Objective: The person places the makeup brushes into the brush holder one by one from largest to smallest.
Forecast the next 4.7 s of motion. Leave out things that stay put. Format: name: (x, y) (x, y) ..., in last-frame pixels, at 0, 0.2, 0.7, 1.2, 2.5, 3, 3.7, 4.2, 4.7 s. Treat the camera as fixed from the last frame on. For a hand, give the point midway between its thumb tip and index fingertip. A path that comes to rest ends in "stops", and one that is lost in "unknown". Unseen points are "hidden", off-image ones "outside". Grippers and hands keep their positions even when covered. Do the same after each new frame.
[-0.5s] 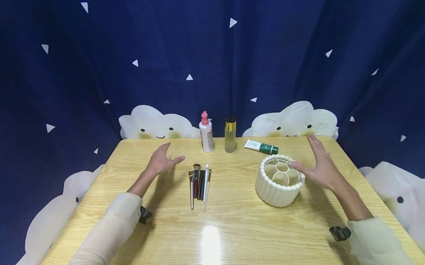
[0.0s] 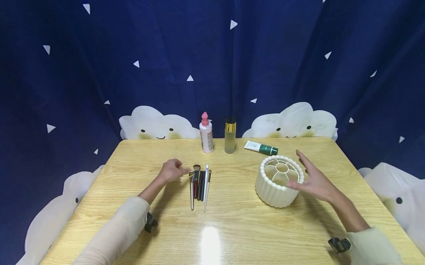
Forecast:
silver-handled angled makeup brush: (192, 191) (192, 191) (191, 192) (189, 192) (241, 142) (260, 147) (264, 155) stops
left hand: (187, 167) (190, 173) (192, 178) (191, 176) (239, 130) (256, 135) (265, 153) (264, 158) (229, 152)
right hand: (294, 166) (291, 171) (290, 172) (290, 172) (284, 171) stops

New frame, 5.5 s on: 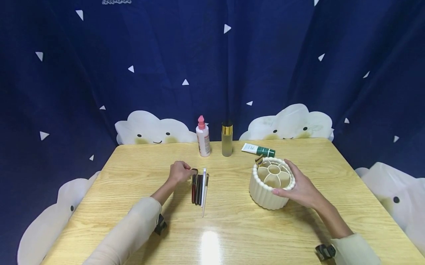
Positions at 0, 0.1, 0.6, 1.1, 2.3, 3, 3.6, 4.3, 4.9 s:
red-handled powder brush: (194, 186) (194, 186) (193, 186) (191, 186) (219, 162) (246, 153) (254, 161) (257, 165) (261, 163)
left hand: (196, 171) (196, 174) (195, 180) (195, 181) (221, 154) (244, 147) (254, 156) (260, 170) (247, 172)

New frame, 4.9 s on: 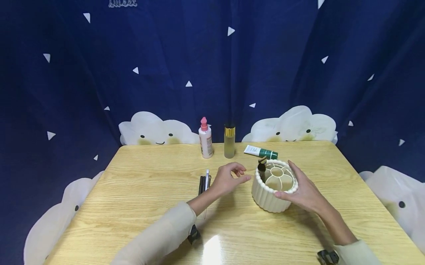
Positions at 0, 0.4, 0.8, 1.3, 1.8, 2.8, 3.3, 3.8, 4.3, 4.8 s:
slim black makeup brush: (201, 188) (201, 188) (201, 188) (200, 191) (195, 192) (214, 174) (233, 167) (244, 165) (253, 162) (259, 170)
left hand: (249, 174) (220, 167) (206, 171) (202, 181) (200, 184) (216, 163) (232, 155) (241, 153) (248, 151) (255, 158)

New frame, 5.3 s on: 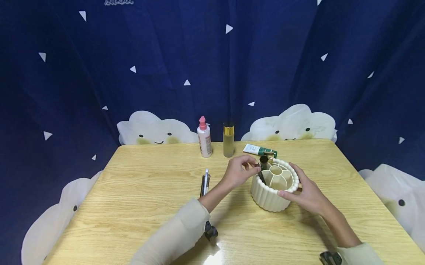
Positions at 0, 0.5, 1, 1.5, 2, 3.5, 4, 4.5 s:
slim dark makeup brush: (203, 187) (203, 187) (203, 187) (203, 187) (203, 187) (197, 188) (209, 184) (228, 176)
left hand: (260, 167) (262, 174) (255, 171) (226, 168) (203, 175) (200, 180) (213, 174) (230, 166)

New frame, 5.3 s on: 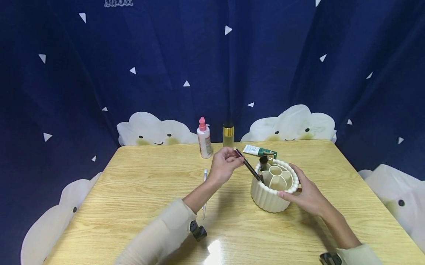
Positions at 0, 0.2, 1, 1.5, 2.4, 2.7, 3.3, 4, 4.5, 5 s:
slim dark makeup brush: (248, 165) (252, 169) (262, 177) (267, 180) (265, 172) stops
slim white makeup brush: (205, 176) (205, 176) (205, 176) (205, 176) (205, 176) (205, 176) (203, 189) (197, 192) (195, 192) (202, 185)
left hand: (243, 157) (247, 159) (261, 170) (263, 177) (224, 173) (211, 174) (205, 181) (200, 185) (198, 184) (208, 177)

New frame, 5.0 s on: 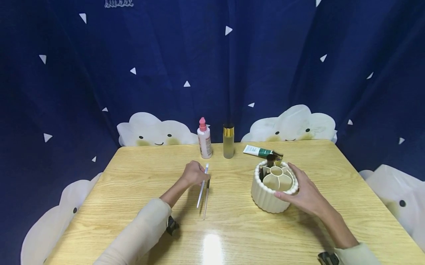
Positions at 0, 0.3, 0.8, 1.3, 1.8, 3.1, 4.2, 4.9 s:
slim white makeup brush: (203, 185) (212, 183) (231, 172) (246, 164) (255, 161) (262, 174) (263, 178) (263, 178)
left hand: (208, 177) (217, 173) (233, 161) (245, 155) (251, 151) (265, 176) (253, 182) (216, 177)

